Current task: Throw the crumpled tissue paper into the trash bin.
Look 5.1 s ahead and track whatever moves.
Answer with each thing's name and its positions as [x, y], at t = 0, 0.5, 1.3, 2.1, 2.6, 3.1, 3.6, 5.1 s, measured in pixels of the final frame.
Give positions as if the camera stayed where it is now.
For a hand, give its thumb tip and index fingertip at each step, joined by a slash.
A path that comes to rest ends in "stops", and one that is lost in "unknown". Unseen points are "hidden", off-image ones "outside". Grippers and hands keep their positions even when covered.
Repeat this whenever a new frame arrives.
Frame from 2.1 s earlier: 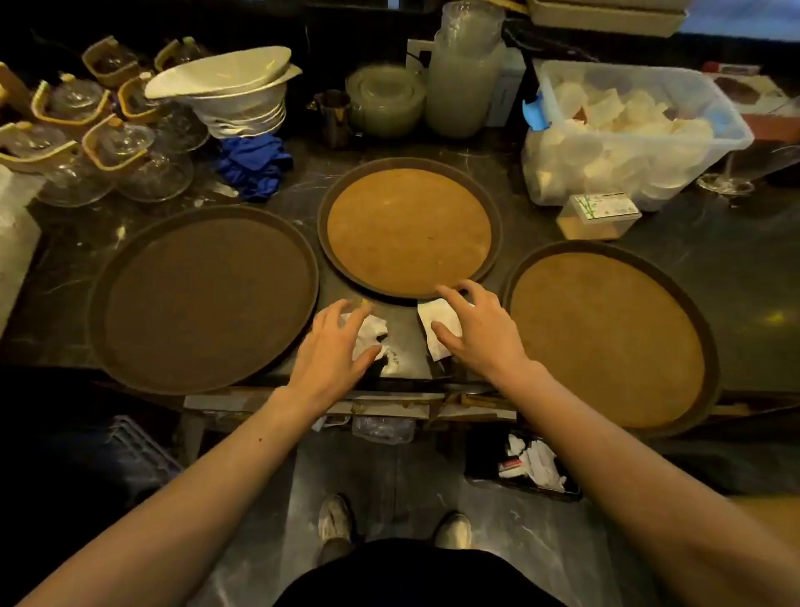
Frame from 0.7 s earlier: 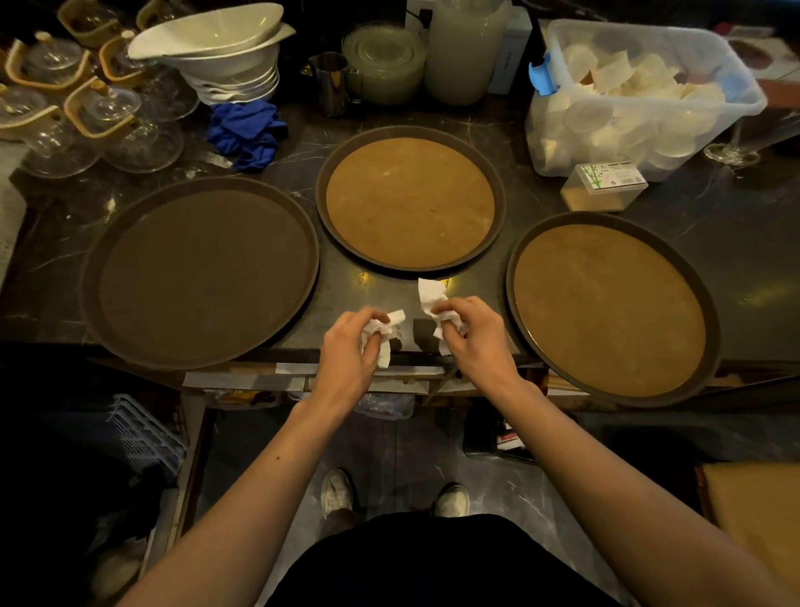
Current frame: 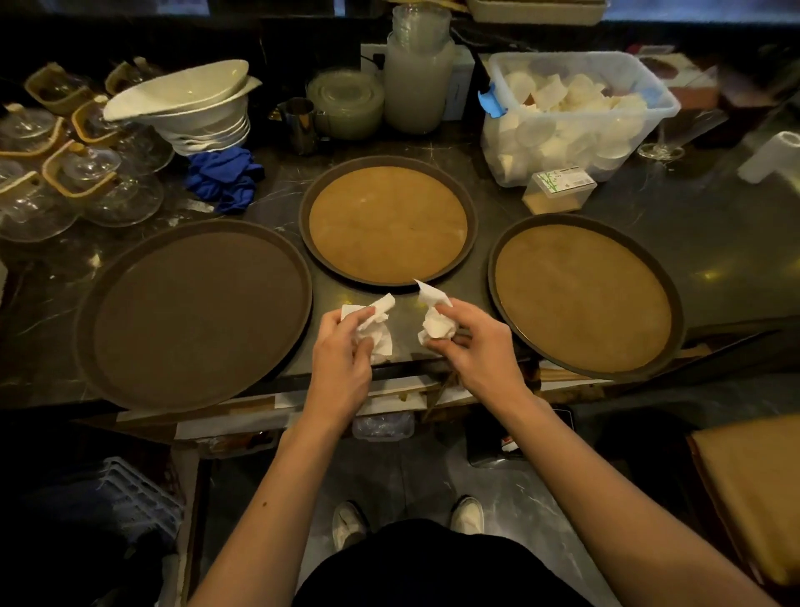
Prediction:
crumpled white tissue: [372, 325] [418, 345] [647, 552] [661, 494] [624, 461] [623, 460] [568, 445] [525, 436]
crumpled white tissue: [435, 315] [487, 352] [738, 580] [714, 506] [679, 469] [668, 466] [623, 451] [554, 440]
left hand: [368, 336]/[375, 305] [419, 356]/[418, 332] [670, 568]/[666, 543] [669, 506]/[668, 481] [638, 471]/[632, 449] [639, 471]/[629, 454] [580, 454]/[572, 441] [527, 444]/[525, 429]
right hand: [429, 342]/[436, 304] [473, 359]/[490, 349] [713, 580]/[727, 554] [722, 521]/[714, 490] [679, 475]/[685, 457] [669, 472]/[667, 461] [624, 459]/[621, 446] [552, 443]/[557, 431]

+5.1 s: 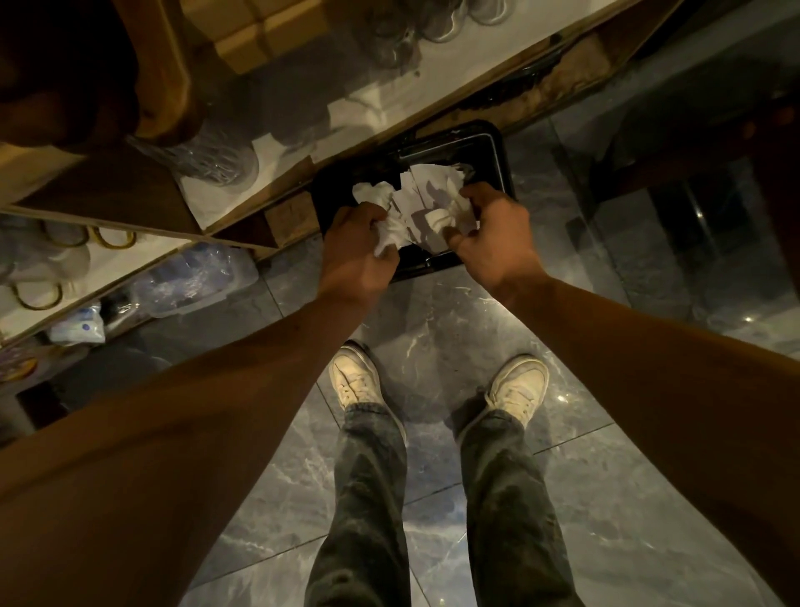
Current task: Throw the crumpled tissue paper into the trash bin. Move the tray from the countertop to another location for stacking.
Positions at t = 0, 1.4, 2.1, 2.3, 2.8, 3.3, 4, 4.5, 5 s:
crumpled white tissue: [391, 232] hidden hidden [373, 237] stops
crumpled white tissue: [450, 218] [460, 180] stops
left hand: [387, 251]/[379, 219] [433, 251]/[412, 208] unknown
right hand: [443, 230]/[457, 194] [491, 203]/[489, 149] unknown

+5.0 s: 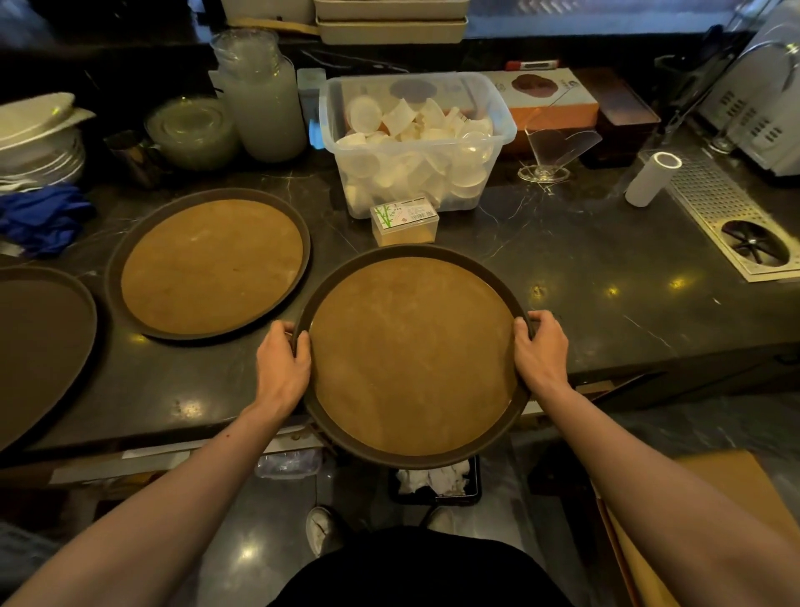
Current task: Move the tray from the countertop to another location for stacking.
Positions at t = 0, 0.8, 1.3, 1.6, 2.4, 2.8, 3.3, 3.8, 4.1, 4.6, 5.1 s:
round tan tray with dark rim: [411, 355] [236, 367] [114, 390] [81, 387] outside outside outside outside outside outside outside
left hand: [306, 330]/[300, 333] [76, 381]/[72, 382] outside outside outside outside outside outside outside outside outside
right hand: [518, 319]/[522, 315] [349, 287]/[351, 285] [238, 307]/[242, 306] [200, 297]/[203, 298] [74, 275]/[77, 275] [62, 287]/[75, 284] [61, 290]/[75, 288] [62, 291]/[77, 285] [64, 292]/[80, 288] [61, 297]/[81, 292] [75, 319]/[83, 291]

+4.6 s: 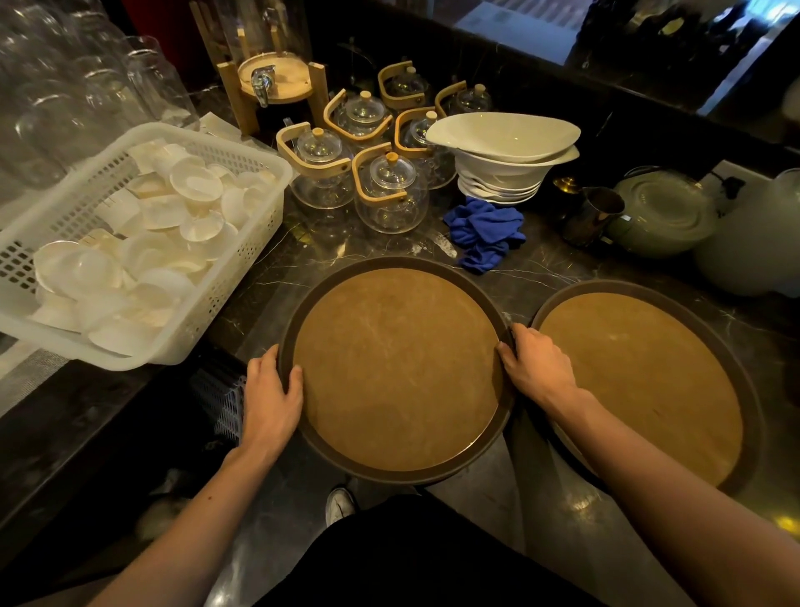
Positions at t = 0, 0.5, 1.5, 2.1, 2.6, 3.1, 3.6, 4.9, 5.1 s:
round tan tray with dark rim: [396, 369] [397, 368] [391, 350] stops
left hand: [300, 364]/[277, 343] [292, 374]/[275, 353] [315, 360]/[301, 327] [420, 343]/[417, 309] [554, 366]/[548, 324] [605, 368]/[592, 329] [577, 344]/[559, 307] [591, 336]/[557, 293] [599, 323]/[568, 286]
right hand: [498, 342]/[505, 340] [503, 377]/[512, 345] [512, 382]/[526, 365] [550, 395]/[570, 373] [679, 419]/[706, 395] [760, 434]/[782, 409] [762, 434]/[781, 419] [774, 436]/[784, 431] outside

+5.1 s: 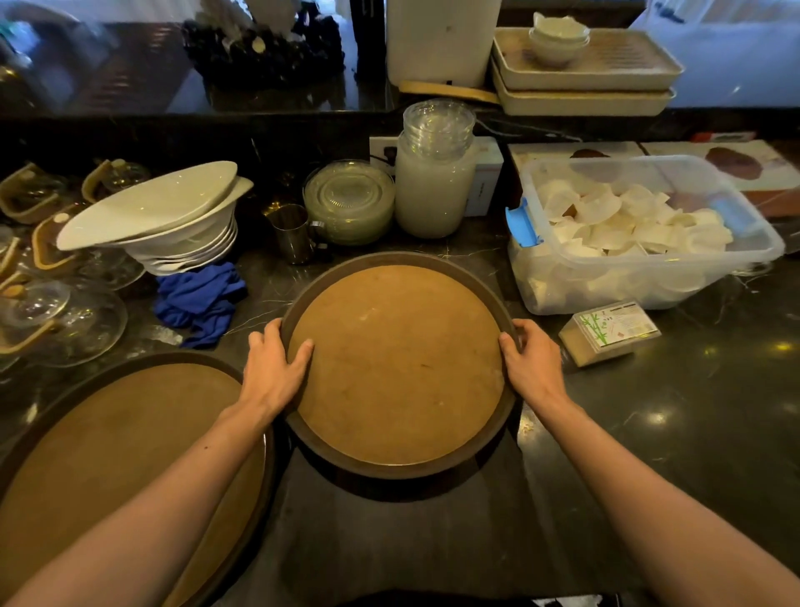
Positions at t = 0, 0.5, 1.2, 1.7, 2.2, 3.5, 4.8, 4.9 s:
round orange-tan tray with dark rim: [399, 364] [381, 368] [271, 425] [157, 479] [152, 485] stops
left hand: [313, 340]/[280, 318] [256, 344]/[241, 322] [85, 462]/[52, 438] outside outside outside outside outside
right hand: [503, 332]/[510, 322] [506, 323]/[511, 308] [385, 346]/[385, 326] [273, 377]/[282, 353] [261, 388]/[269, 365] [257, 395]/[261, 384] [244, 406]/[263, 390] [239, 406]/[262, 388]

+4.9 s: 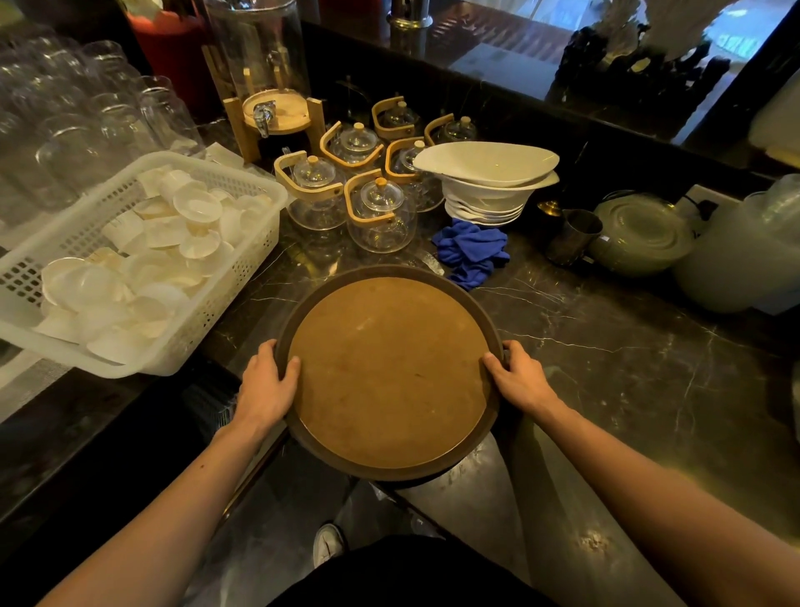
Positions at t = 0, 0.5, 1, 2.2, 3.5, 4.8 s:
round orange-tan tray with dark rim: [389, 372] [389, 372] [392, 370] [273, 351] hidden hidden
left hand: [300, 356]/[275, 341] [294, 340]/[277, 350] [285, 337]/[276, 348] [39, 319]/[32, 331] unknown
right hand: [484, 352]/[495, 348] [478, 343]/[496, 363] [493, 344]/[502, 366] [441, 270]/[445, 283] unknown

